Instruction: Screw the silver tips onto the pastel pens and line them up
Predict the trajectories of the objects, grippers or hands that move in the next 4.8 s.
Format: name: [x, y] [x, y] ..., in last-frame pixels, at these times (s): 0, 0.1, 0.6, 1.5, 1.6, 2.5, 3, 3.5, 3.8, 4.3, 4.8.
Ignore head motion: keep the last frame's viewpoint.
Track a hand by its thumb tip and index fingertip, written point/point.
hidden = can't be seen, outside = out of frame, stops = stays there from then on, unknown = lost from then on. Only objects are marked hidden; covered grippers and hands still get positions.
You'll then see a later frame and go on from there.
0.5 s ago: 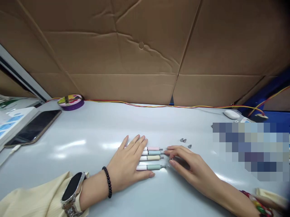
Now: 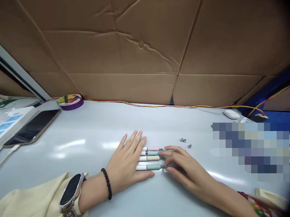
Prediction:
white pen with green grip: [143, 168] [143, 168] [143, 168] [142, 167] [142, 167] [141, 167] [141, 167] [141, 166] [141, 165] [143, 165] [152, 169]
white pen with yellow grip: [143, 159] [143, 159] [143, 159] [142, 159] [142, 159] [153, 157] stops
left hand: [155, 174]/[147, 140] [154, 174]/[147, 140] [155, 175]/[147, 140] [154, 175]/[147, 141] [154, 175]/[147, 141] [154, 176]/[147, 141] [154, 177]/[148, 142] [153, 171]/[147, 139] [152, 169]/[148, 140] [148, 171]/[150, 156] [153, 169]/[151, 167]
right hand: [168, 168]/[165, 168] [167, 170]/[164, 170] [166, 162]/[164, 163] [167, 167]/[166, 169] [168, 169]/[168, 172] [169, 177]/[169, 179] [168, 181]/[168, 182] [167, 180]/[167, 180] [167, 180]/[167, 181] [175, 152]/[171, 152] [180, 155]/[175, 153]

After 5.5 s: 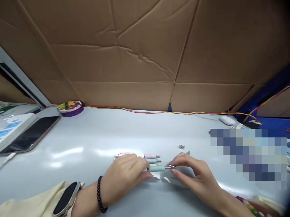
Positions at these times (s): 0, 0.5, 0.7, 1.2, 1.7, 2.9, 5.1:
white pen with green grip: [150, 169] [151, 172] [151, 171] [151, 170] [151, 170] [169, 191] [177, 163]
silver cone pen tip: [172, 167] [170, 171] [169, 170] [169, 170] [169, 170] [184, 188] [199, 148]
right hand: [173, 170]/[170, 168] [170, 174]/[167, 173] [169, 171]/[169, 172] [168, 174]/[163, 166] [169, 176]/[163, 166] unknown

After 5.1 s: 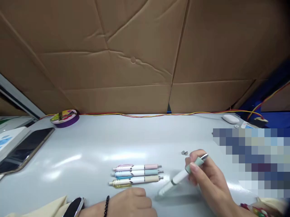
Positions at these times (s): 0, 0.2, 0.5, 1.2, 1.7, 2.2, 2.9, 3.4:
white pen with green grip: [181, 176] [197, 169] [172, 153] stops
white pen with yellow grip: [136, 180] [136, 180] [136, 180] [151, 179] [145, 184] [146, 196] [150, 201] [149, 200]
silver cone pen tip: [205, 157] [236, 189] [216, 182] [184, 171] [184, 171] [184, 171] [184, 171] hidden
silver cone pen tip: [192, 160] [192, 160] hidden hidden hidden [179, 187] [178, 195] [177, 193]
right hand: [190, 163]/[189, 165] [202, 174]/[200, 177] [186, 164]/[176, 166] [191, 154]/[179, 152] [187, 155]/[198, 162] [180, 190]/[179, 190] [180, 198]/[182, 206] [175, 198]/[173, 198]

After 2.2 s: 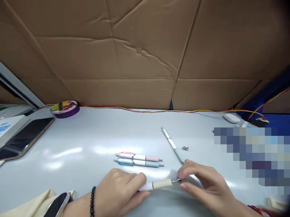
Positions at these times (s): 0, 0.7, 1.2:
white pen with yellow grip: [147, 186] [152, 192] [150, 190]
silver cone pen tip: [180, 180] [179, 187] [178, 185]
left hand: [146, 190]/[141, 191] [153, 196]/[145, 199] [149, 192]/[143, 197]
right hand: [181, 182]/[180, 182] [182, 189]/[182, 197] [176, 189]/[174, 190]

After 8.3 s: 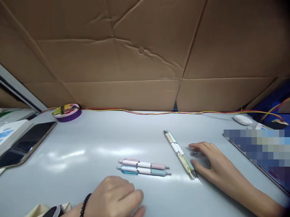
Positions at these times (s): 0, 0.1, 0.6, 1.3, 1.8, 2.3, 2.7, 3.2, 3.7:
white pen with blue grip: [144, 171] [144, 171] [144, 172] [144, 179] [148, 185] [158, 193] [160, 195] [163, 204] [158, 204]
silver cone pen tip: [192, 154] [192, 154] [194, 155] [197, 158] [201, 162] [189, 181] [187, 186] [191, 197] [191, 199]
left hand: [135, 192]/[135, 202] [135, 180]/[138, 185] [126, 176]/[119, 205] [141, 181]/[144, 180] [139, 187]/[150, 187] [148, 195]/[158, 197] [148, 196]/[159, 201] [155, 204]/[162, 203] [120, 186]/[133, 203]
right hand: [193, 159]/[189, 150] [194, 158]/[190, 154] [194, 158]/[191, 157] [194, 157]/[194, 159] [200, 164]/[196, 162] [187, 181]/[180, 178] [184, 187]/[179, 187] [182, 200]/[176, 196] [182, 204]/[178, 200]

